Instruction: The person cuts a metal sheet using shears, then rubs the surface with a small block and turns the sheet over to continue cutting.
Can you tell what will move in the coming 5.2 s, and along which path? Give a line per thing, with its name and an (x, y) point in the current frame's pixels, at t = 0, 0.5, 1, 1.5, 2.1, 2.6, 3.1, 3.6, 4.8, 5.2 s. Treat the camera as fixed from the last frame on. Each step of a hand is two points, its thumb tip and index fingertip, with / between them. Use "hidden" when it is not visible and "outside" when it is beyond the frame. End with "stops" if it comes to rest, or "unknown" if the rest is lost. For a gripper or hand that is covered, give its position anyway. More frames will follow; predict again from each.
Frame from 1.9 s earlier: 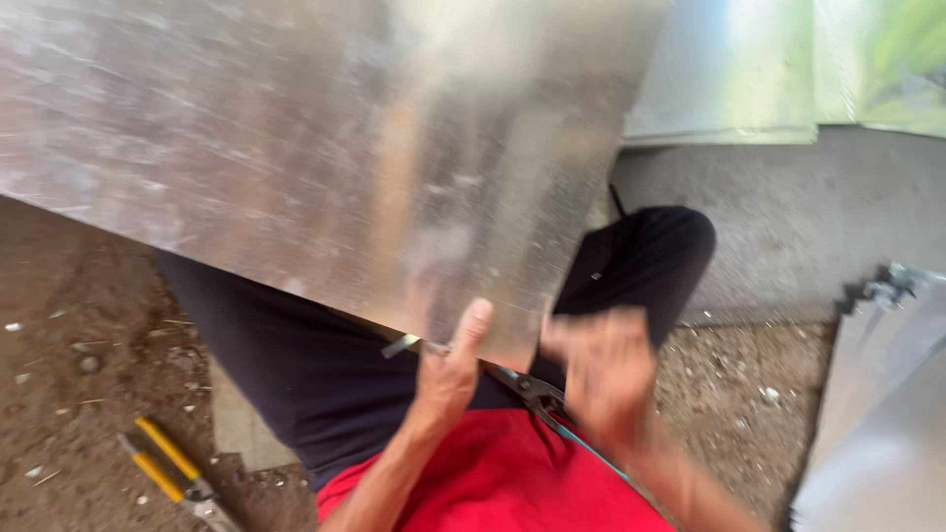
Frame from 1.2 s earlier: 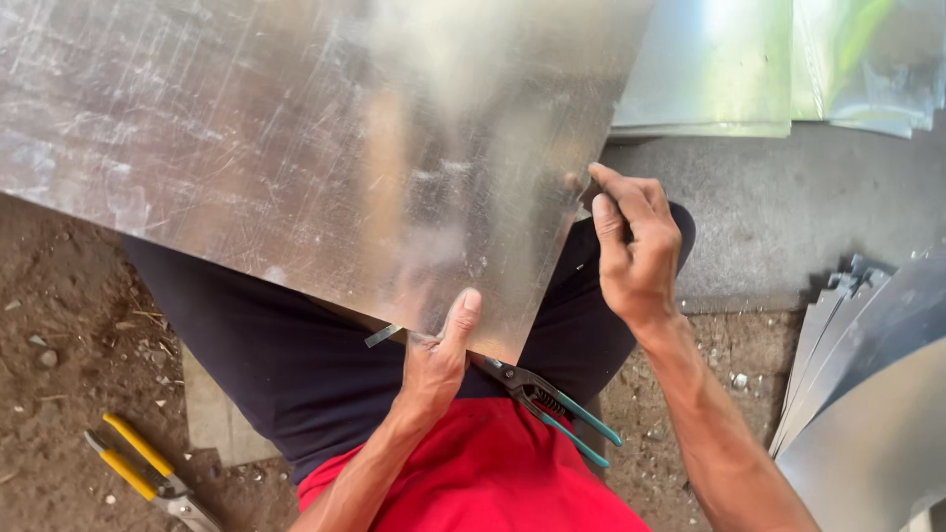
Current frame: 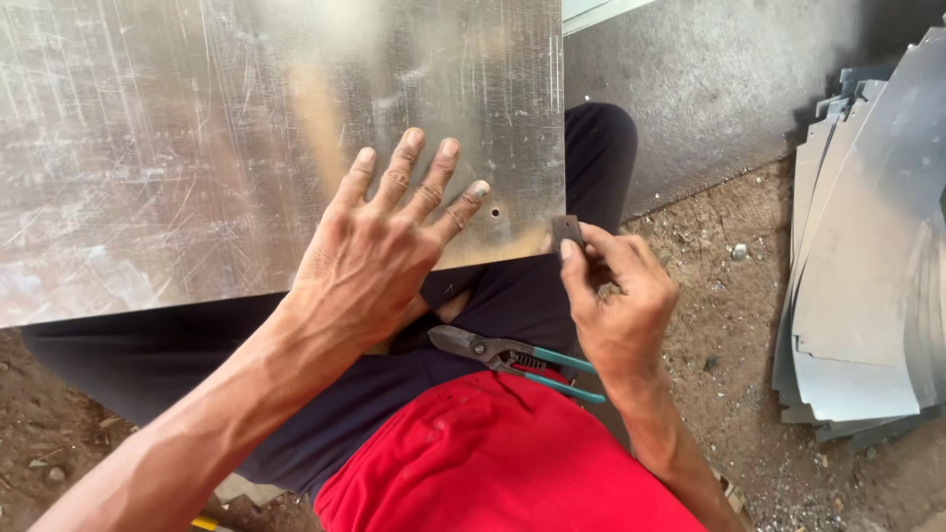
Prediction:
large shiny metal sheet: (281, 140) (284, 154) (260, 157) (278, 139) (317, 125) (314, 127) (265, 162) (185, 215) (122, 228) (139, 208)
teal-handled shears: (517, 359) (517, 359) (517, 359) (583, 380) (541, 285) (547, 278) (572, 345) (562, 347) (382, 349) (380, 337)
small dark flat block: (566, 235) (582, 242) (566, 267) stops
left hand: (462, 282)/(481, 185) (444, 275)/(490, 193) (416, 248)/(477, 187) (456, 223)/(460, 219) (502, 212)/(510, 209) (503, 209)/(508, 207) (338, 309)/(335, 302) (260, 407)/(280, 377) (244, 395)/(276, 402) (264, 383)/(288, 392)
right hand: (568, 243)/(574, 225) (573, 244)/(585, 233) (571, 286)/(591, 254) (573, 396)/(577, 389) (539, 370)/(509, 328) (535, 355)/(526, 353) (599, 401)/(606, 387) (588, 396)/(576, 378) (434, 411)/(414, 393) (430, 394)/(416, 379)

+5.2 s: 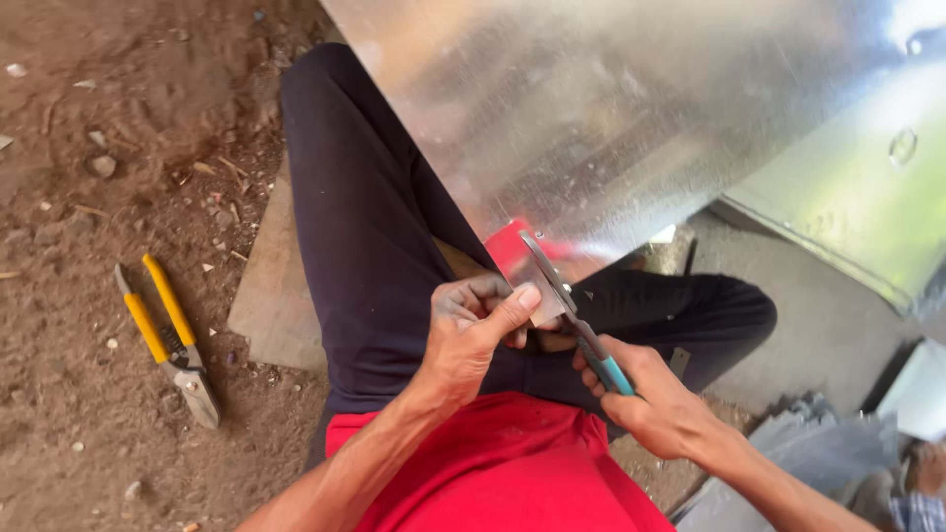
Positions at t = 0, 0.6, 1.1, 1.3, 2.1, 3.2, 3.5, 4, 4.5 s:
large shiny metal sheet: (606, 103) (608, 81) (556, 54) (557, 39) (358, 106) (656, 200) (636, 196) (629, 199) (557, 179)
teal-handled shears: (576, 322) (584, 339) (642, 380) (603, 348) (503, 273) (642, 415) (619, 406) (637, 403) (613, 413)
left hand: (532, 295)/(529, 314) (486, 287)/(474, 267) (561, 251)/(548, 284) (510, 260)/(513, 296) (300, 287)/(314, 258) (735, 349)/(708, 296) (706, 351)/(696, 334) (696, 356)/(684, 343) (578, 359)/(579, 315)
right hand: (606, 398)/(590, 377) (620, 391)/(617, 386) (626, 427)/(618, 422) (619, 395)/(604, 387) (556, 329)/(538, 308) (597, 476)/(597, 417) (567, 469)/(576, 423) (598, 436)/(598, 420) (633, 463)/(636, 447)

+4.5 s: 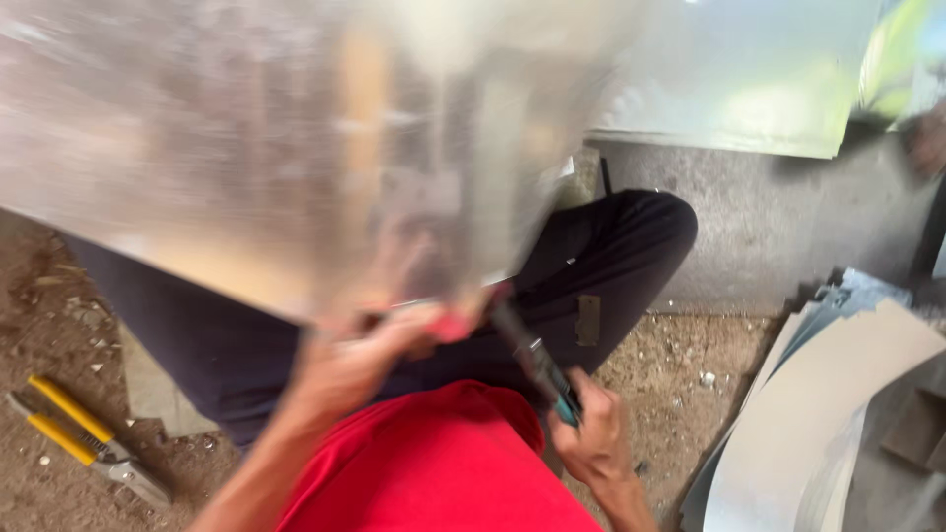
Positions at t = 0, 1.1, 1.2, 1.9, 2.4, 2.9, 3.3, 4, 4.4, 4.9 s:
large shiny metal sheet: (325, 140) (171, 80) (173, 80) (220, 100) (187, 104) (187, 106) (207, 108) (221, 107) (211, 108) (161, 47)
teal-handled shears: (535, 362) (367, 248) (359, 245) (335, 283) (389, 224) (378, 234) (319, 301) (292, 316) (284, 314) (469, 395)
left hand: (421, 322)/(420, 275) (258, 244)/(278, 225) (256, 245)/(273, 226) (312, 243)/(317, 216) (250, 240)/(248, 226) (238, 242)/(245, 228) (262, 242)/(262, 228) (222, 272)/(224, 257) (214, 266)/(219, 253) (300, 185)/(295, 188)
right hand: (563, 408)/(567, 391) (500, 294)/(479, 263) (499, 288)/(469, 256) (429, 374)/(413, 331) (508, 262)/(498, 239) (497, 270)/(499, 260) (409, 382)/(398, 347) (414, 368)/(396, 337) (414, 349)/(399, 334) (521, 364)/(524, 356)

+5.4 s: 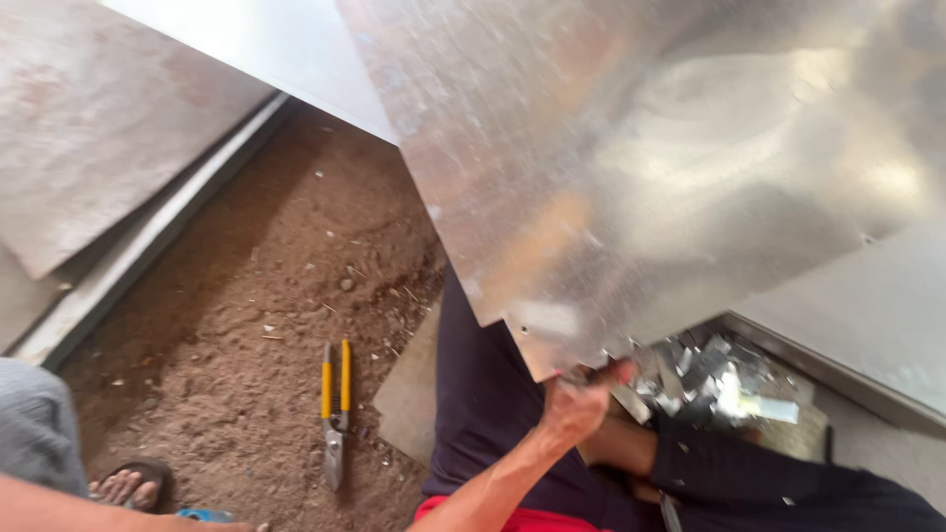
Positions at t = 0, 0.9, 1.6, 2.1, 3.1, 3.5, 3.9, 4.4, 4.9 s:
large shiny metal sheet: (650, 155) (795, 209) (868, 184) outside (676, 170) (711, 221) (783, 310) (778, 318) (763, 318)
small dark flat block: (752, 497) (752, 497) (752, 497) hidden hidden hidden outside (945, 519) (943, 512)
left hand: (628, 373)/(633, 362) outside (530, 106)/(527, 102) (780, 55)/(742, 71) (594, 444)/(577, 475) (539, 306)/(547, 326) (806, 527)/(874, 480) (781, 485)/(881, 493) (771, 486)/(873, 497)
right hand: (590, 398)/(595, 388) (678, 431)/(658, 425) (579, 235)/(562, 265) (799, 449)/(782, 459) (605, 288)/(600, 288) (859, 439)/(853, 431) outside outside outside

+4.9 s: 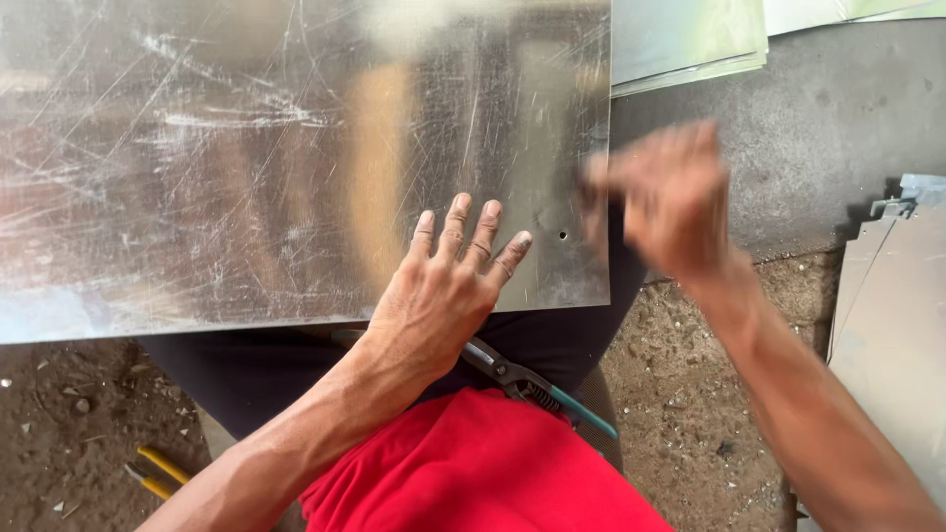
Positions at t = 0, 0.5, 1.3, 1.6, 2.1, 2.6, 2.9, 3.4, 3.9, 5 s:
large shiny metal sheet: (303, 160) (325, 162) (323, 163) (326, 166) (335, 170) (344, 175) (369, 199) (268, 257) (249, 258) (336, 215)
teal-handled shears: (532, 389) (532, 389) (532, 389) (532, 389) (532, 389) (532, 389) (548, 380) (549, 363) (428, 342) (544, 357)
small dark flat block: (594, 174) (625, 340) (685, 309) (710, 295) (613, 271) (572, 305) stops
left hand: (457, 294)/(521, 231) (456, 272)/(526, 205) (483, 255)/(533, 204) (484, 255)/(536, 204) (484, 279)/(531, 207) (507, 318)/(532, 268) (544, 256)/(538, 233) (286, 364)/(267, 333) (329, 384)/(330, 357) (501, 278)/(480, 235)
right hand: (605, 195)/(601, 197) (605, 331)/(608, 316) (536, 287)/(540, 282) (720, 267)/(723, 260) (609, 266)/(618, 258) (591, 317)/(622, 281) (597, 417)/(598, 399) (606, 411)/(587, 380) (535, 378)/(496, 338) (521, 401)/(502, 386)

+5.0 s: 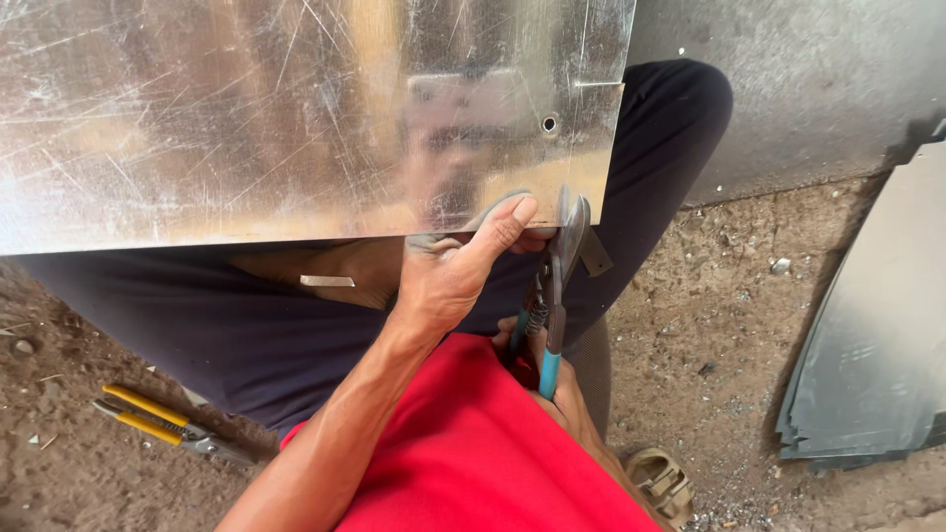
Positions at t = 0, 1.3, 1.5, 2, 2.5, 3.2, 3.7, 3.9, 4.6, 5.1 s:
large shiny metal sheet: (310, 118) (231, 49) (218, 42) (176, 17) (173, 1) outside outside outside (101, 65) (22, 127)
teal-handled shears: (550, 299) (530, 223) (539, 227) (569, 286) (597, 280) (666, 158) (671, 158) (659, 170) (170, 414) outside
left hand: (519, 211)/(494, 155) (504, 217)/(510, 206) (500, 223)/(506, 210) (536, 144)/(507, 102) (472, 209)/(435, 136) (609, 119)/(609, 109) (605, 125)/(603, 112) (617, 117)/(612, 107) (218, 264)/(180, 222) (186, 320)/(161, 254)
right hand: (524, 346)/(501, 327) (514, 316)/(502, 301) (523, 293)/(513, 289) (553, 354)/(550, 342) (567, 345)/(562, 335) (547, 285)/(527, 249) (557, 283)/(546, 267) (556, 297)/(541, 281) (544, 355)/(523, 335) (431, 348)/(387, 288)

